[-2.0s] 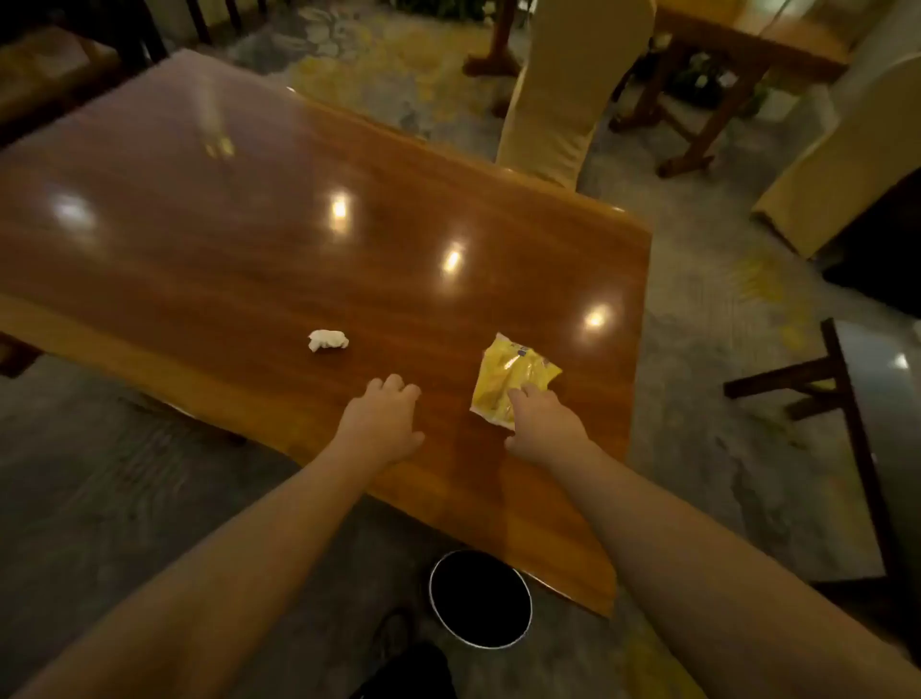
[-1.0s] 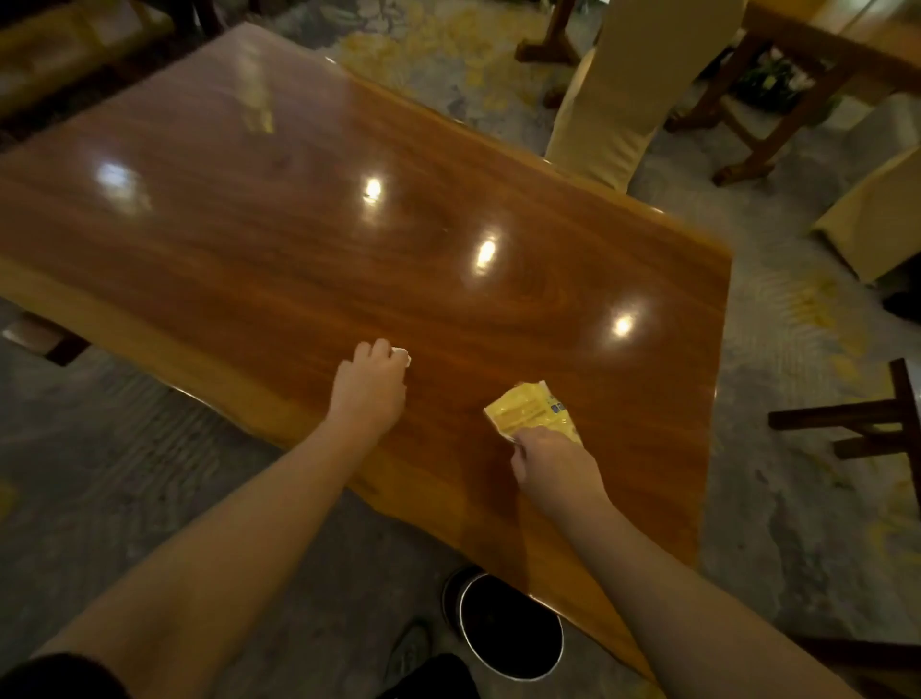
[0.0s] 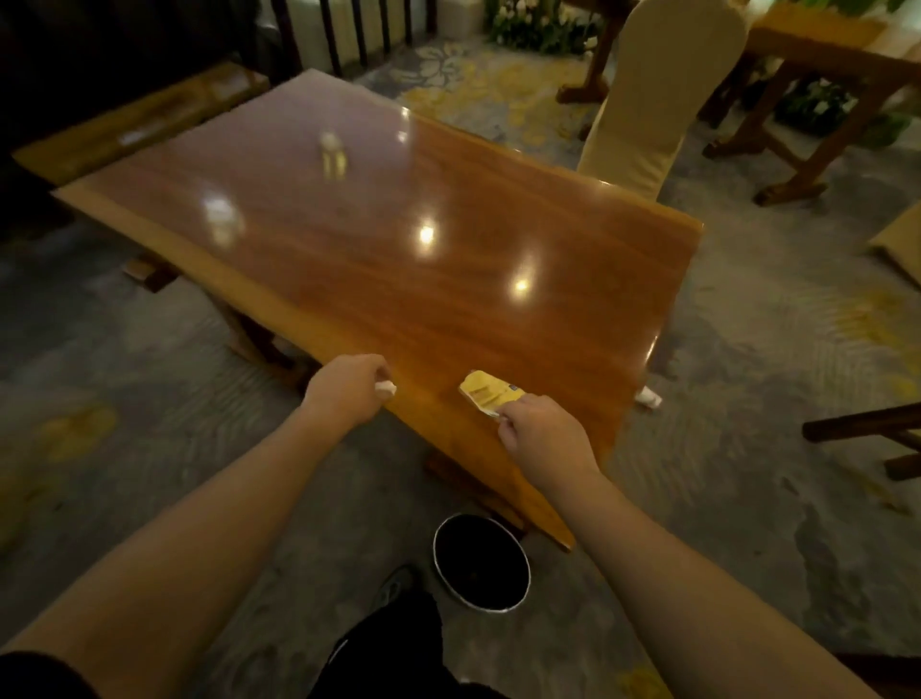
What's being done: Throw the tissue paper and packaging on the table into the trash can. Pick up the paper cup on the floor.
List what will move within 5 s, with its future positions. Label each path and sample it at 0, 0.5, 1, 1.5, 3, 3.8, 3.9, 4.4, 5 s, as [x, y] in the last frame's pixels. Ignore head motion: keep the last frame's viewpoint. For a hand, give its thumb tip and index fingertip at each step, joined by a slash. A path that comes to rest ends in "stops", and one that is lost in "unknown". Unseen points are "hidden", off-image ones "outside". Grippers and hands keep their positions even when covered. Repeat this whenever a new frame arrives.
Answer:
crumpled white tissue: [384, 388] [414, 548] [425, 622] [468, 568] hidden hidden hidden hidden hidden
yellow snack wrapper: [491, 392] [546, 581] [498, 665] [501, 592] hidden hidden hidden hidden hidden
left hand: [390, 389]/[387, 378] [425, 561]/[421, 544] [427, 631]/[425, 622] [470, 573]/[466, 566] [741, 623]/[727, 608] [798, 397]/[786, 392] [791, 382]/[783, 378] [748, 339]/[736, 342] [652, 385]/[637, 385]
right hand: [503, 414]/[495, 411] [565, 621]/[556, 610] [515, 693]/[512, 683] [517, 604]/[515, 601] [813, 672]/[802, 659] [893, 423]/[889, 427] [882, 399]/[878, 402] [799, 342]/[798, 347] [682, 400]/[678, 394]

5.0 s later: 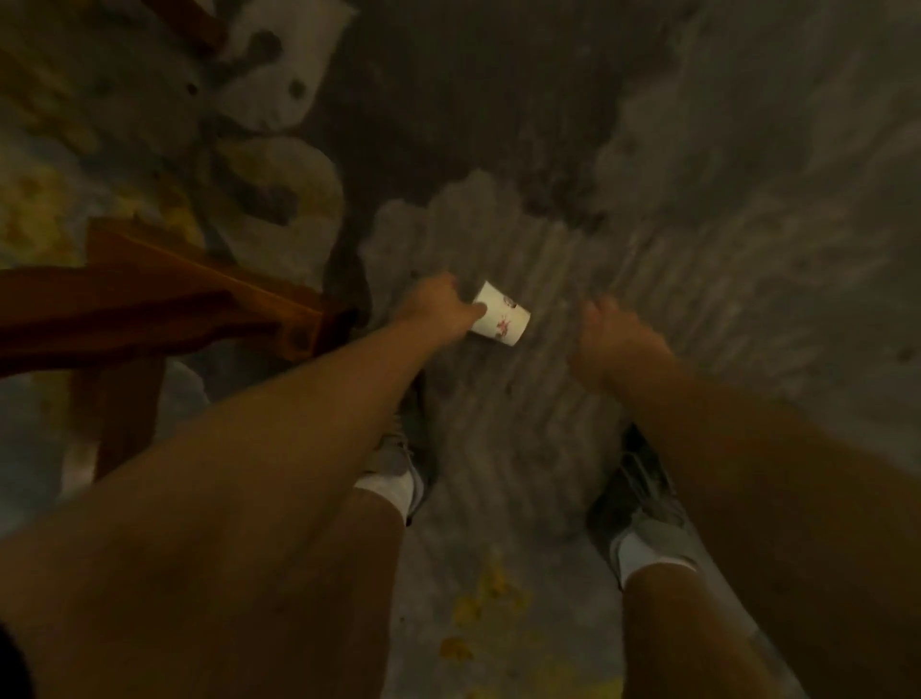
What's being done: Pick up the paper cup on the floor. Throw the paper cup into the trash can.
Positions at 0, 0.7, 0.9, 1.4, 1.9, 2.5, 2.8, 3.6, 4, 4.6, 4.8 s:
white printed paper cup: [499, 314] [517, 243] [567, 148] hidden outside outside outside hidden hidden hidden hidden
left hand: [487, 310]/[460, 294] [516, 257]/[494, 243] [590, 164]/[543, 156] unknown
right hand: [576, 342]/[585, 299] [614, 301]/[617, 276] [795, 249]/[778, 215] unknown

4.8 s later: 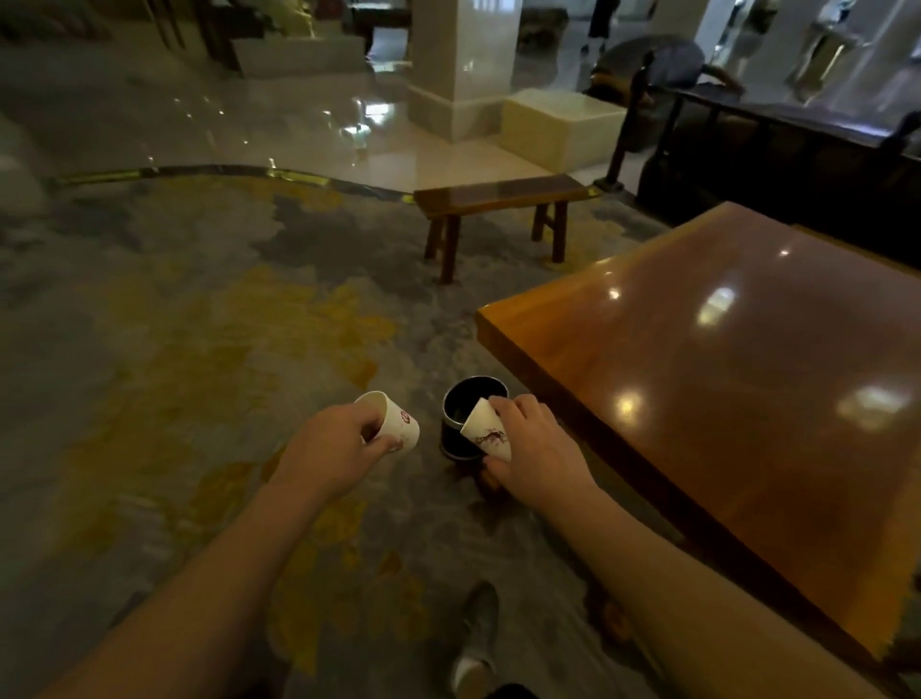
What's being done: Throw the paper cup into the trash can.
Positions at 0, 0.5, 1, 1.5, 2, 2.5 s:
white printed paper cup: [389, 422] [375, 277] [418, 229] [430, 273] [468, 357] [466, 357]
white printed paper cup: [486, 428] [445, 302] [453, 269] [436, 304] [474, 389] [464, 373]
left hand: [395, 445]/[367, 446] [377, 298]/[364, 297] [418, 245]/[405, 238] [422, 285]/[425, 281] [465, 365]/[463, 365] [451, 356]/[448, 354]
right hand: [486, 456]/[493, 395] [442, 316]/[449, 281] [443, 278]/[461, 252] [424, 309]/[448, 299] [462, 390]/[484, 390] [455, 384]/[472, 387]

